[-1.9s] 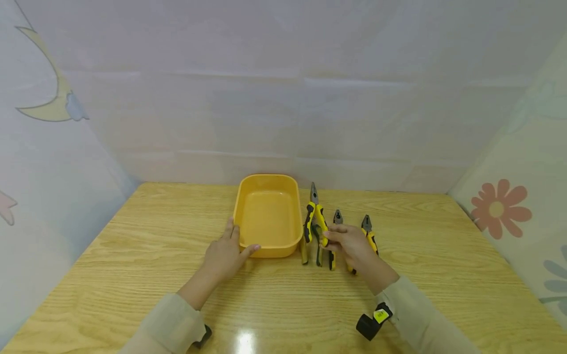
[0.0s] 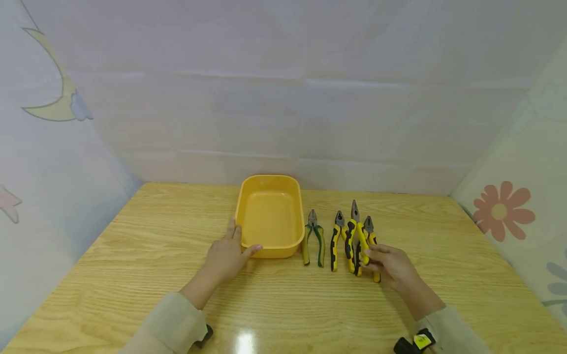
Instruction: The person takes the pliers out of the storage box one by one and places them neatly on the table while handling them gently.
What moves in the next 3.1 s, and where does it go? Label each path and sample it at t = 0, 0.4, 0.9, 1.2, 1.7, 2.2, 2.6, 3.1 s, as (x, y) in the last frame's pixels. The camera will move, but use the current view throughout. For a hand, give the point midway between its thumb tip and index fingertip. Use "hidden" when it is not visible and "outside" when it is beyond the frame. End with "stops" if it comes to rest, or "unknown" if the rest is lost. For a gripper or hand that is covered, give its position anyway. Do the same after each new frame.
yellow and black long-nose pliers: (356, 226) (363, 229) (375, 233) (382, 236) (389, 241) (392, 244) stops
right hand: (373, 250) (379, 254) (385, 257) (394, 260) (401, 265) (405, 269) (407, 269) (410, 270)

